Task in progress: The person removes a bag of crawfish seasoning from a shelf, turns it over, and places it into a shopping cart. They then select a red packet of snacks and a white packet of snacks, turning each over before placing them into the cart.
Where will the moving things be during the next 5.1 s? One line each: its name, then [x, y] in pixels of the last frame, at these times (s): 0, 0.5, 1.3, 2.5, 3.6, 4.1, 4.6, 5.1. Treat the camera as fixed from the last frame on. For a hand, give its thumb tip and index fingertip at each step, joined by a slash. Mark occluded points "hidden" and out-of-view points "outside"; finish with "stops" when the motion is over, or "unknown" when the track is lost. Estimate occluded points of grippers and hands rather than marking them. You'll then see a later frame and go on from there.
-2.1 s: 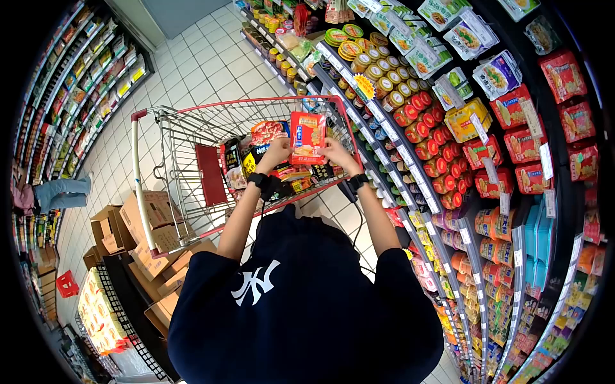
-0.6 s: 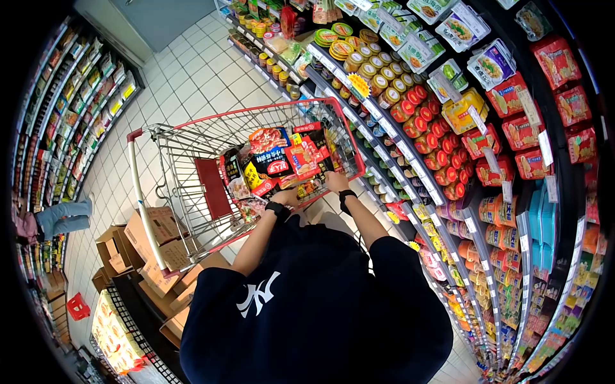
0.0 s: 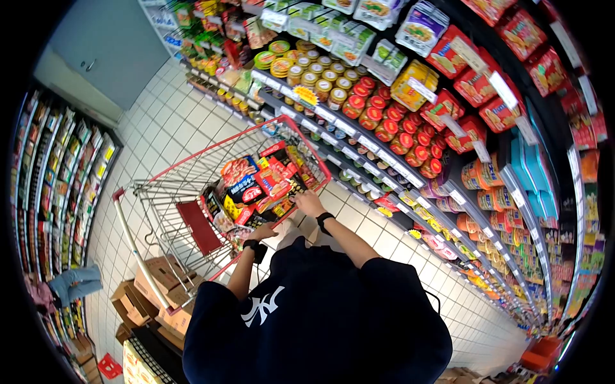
red pickle packet with blue label: [502, 111] [502, 111] [502, 111] [502, 111] [500, 109] [500, 114] [503, 129] [506, 143]
left hand: [277, 233]/[274, 222] [275, 225]/[272, 221] [276, 223]/[270, 220] [478, 138]/[479, 127] [489, 117]/[487, 101] [492, 114]/[490, 105] [498, 128]/[496, 122] [500, 146]/[498, 138]
right hand: [294, 198]/[296, 199] [304, 212]/[296, 199] [401, 192]/[400, 185] [502, 146]/[504, 141] [501, 127]/[504, 124] [499, 132]/[503, 130] [508, 142]/[508, 139] [510, 158]/[511, 154]

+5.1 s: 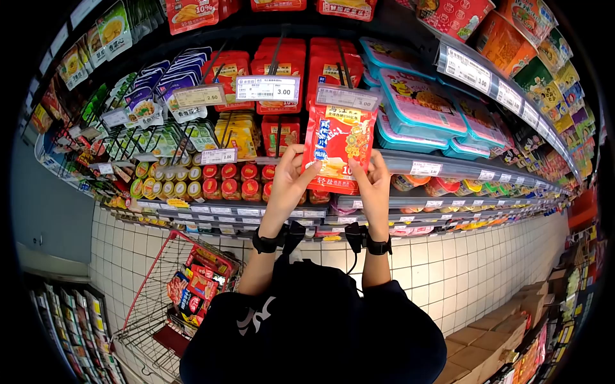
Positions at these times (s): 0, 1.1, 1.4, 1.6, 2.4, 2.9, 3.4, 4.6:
red pickle packet with blue label: [338, 142] [287, 290] [243, 336] [227, 345] [125, 357] [137, 336] [186, 341] [197, 349]
wire shopping cart with red trim: [180, 298] [180, 298] [180, 298] [180, 298] [180, 298] [180, 298] [180, 298] [190, 311]
left hand: [320, 160]/[314, 150] [274, 300]/[267, 290] [240, 339]/[237, 333] [228, 347]/[222, 340] [135, 351]/[133, 346] [144, 331]/[143, 328] [189, 337]/[187, 336] [190, 327]/[193, 326]
right hand: [353, 159]/[356, 150] [308, 281]/[307, 266] [271, 312]/[265, 303] [256, 320]/[251, 313] [144, 333]/[144, 327] [175, 313]/[173, 308] [207, 310]/[206, 307] [208, 310]/[209, 307]

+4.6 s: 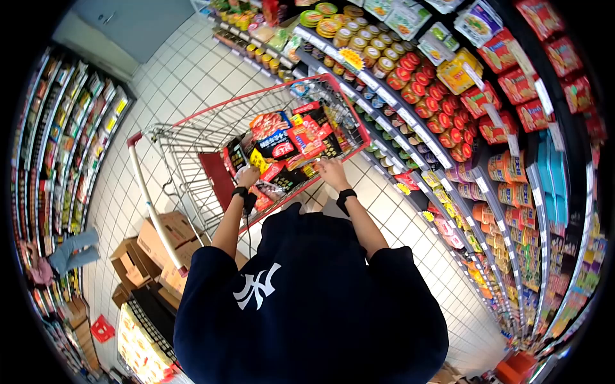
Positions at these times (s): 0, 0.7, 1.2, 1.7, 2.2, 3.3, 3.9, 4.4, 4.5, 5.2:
red snack packet with black label: [518, 85] [518, 85] [518, 85] [518, 85] [518, 85] [522, 87] [523, 99] [530, 109] [530, 111] [510, 140]
wire shopping cart with red trim: [256, 156] [247, 135] stops
left hand: [259, 169]/[260, 170] [326, 176]/[319, 176] [357, 173]/[350, 166] [436, 171]/[435, 167] [501, 129]/[500, 124] [513, 86]/[512, 75] [520, 87]/[518, 81] [523, 104]/[522, 100] [521, 107]/[520, 102] [497, 142]/[499, 131]
right hand: [320, 164]/[319, 162] [358, 180]/[356, 174] [426, 199]/[426, 193] [452, 205]/[451, 199] [503, 166]/[502, 159] [525, 105]/[530, 101] [531, 108]/[529, 105] [537, 117]/[535, 115] [537, 119]/[535, 118] [512, 155]/[510, 148]

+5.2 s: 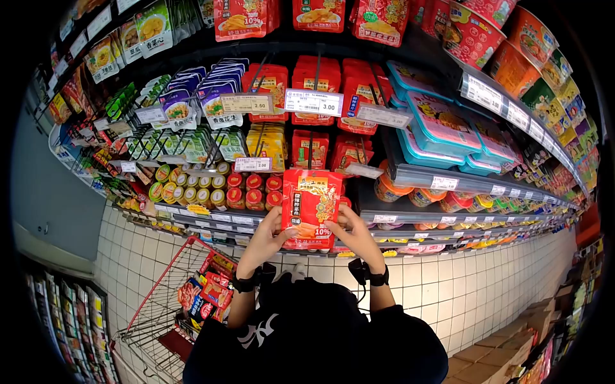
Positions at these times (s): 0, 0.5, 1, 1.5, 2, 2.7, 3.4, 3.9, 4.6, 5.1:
red snack packet with black label: [310, 209] [311, 270] [276, 321] [231, 333] [192, 327] [191, 318] [188, 315] [182, 319] stops
wire shopping cart with red trim: [184, 302] [184, 302] [184, 302] [184, 302] [184, 302] [210, 318] [210, 315] [208, 315] [199, 309] [198, 309]
left hand: [296, 228]/[294, 210] [295, 286]/[293, 272] [265, 334]/[261, 326] [227, 347]/[222, 340] [189, 335]/[185, 330] [193, 324]/[194, 324] [196, 319]/[198, 319] [211, 329]/[213, 325] [204, 352]/[205, 353] [192, 358]/[193, 359]
right hand: [328, 221]/[326, 210] [330, 282]/[328, 274] [299, 317]/[297, 312] [252, 323]/[250, 320] [209, 320]/[205, 315] [220, 303]/[221, 303] [219, 304]/[220, 304] [224, 307]/[223, 307] [239, 298]/[236, 291] [243, 287]/[235, 286]

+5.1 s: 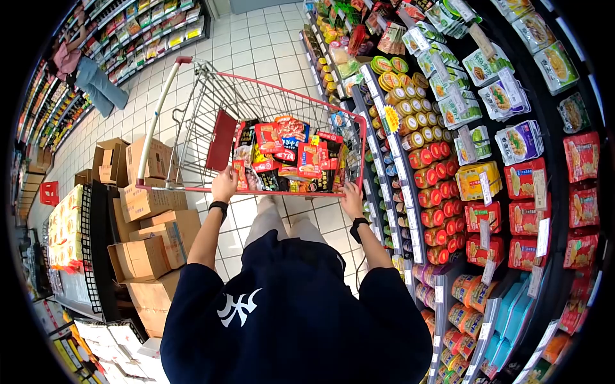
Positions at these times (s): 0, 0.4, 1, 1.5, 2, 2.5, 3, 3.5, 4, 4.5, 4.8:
wire shopping cart with red trim: [264, 140] [262, 129] [254, 96] [245, 66] [244, 54] [248, 51] [255, 56] [255, 56] [328, 15] stops
left hand: [234, 169]/[231, 169] [223, 155]/[220, 155] [220, 118]/[217, 120] [226, 86]/[224, 88] [225, 69]/[222, 72] [225, 68]/[223, 71] [223, 72]/[221, 74] [235, 73]/[230, 73] [378, 76]/[383, 77] [432, 87]/[440, 86] [443, 99]/[453, 93]
right hand: [344, 195]/[341, 187] [331, 197]/[326, 190] [323, 157]/[320, 153] [316, 114]/[319, 101] [320, 154]/[323, 157] [365, 158]/[364, 163] [399, 136]/[400, 136] [424, 135]/[431, 134] [435, 126]/[443, 126] [449, 117]/[461, 122] [448, 122]/[462, 124]

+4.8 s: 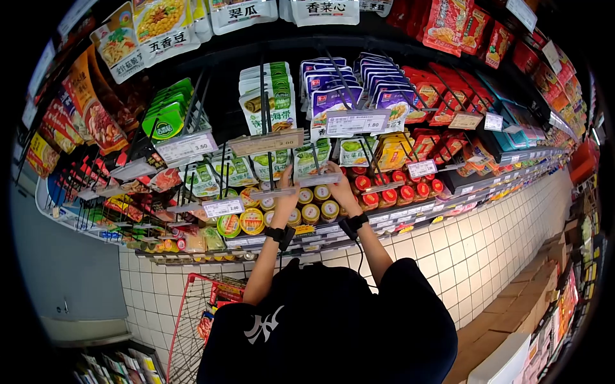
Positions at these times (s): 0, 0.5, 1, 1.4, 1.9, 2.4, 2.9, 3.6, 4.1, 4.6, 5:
white and green radish snack packet: [312, 162] [312, 175] [318, 196] [319, 206] [321, 229] [312, 264] [301, 316] [272, 351] [221, 381] [211, 380] [229, 364]
left hand: [298, 180]/[289, 163] [301, 182]/[297, 172] [310, 200]/[308, 198] [311, 215]/[309, 206] [313, 238]/[311, 228] [309, 280]/[303, 265] [308, 335]/[299, 325] [282, 370]/[270, 362] outside outside [228, 370]/[225, 368]
right hand: [325, 178]/[328, 159] [322, 181]/[323, 176] [325, 195]/[324, 191] [325, 211]/[324, 208] [329, 232]/[327, 226] [333, 280]/[326, 269] [325, 325]/[318, 318] [298, 358]/[289, 349] outside/[236, 376] [231, 364]/[231, 358] [248, 341]/[248, 336]

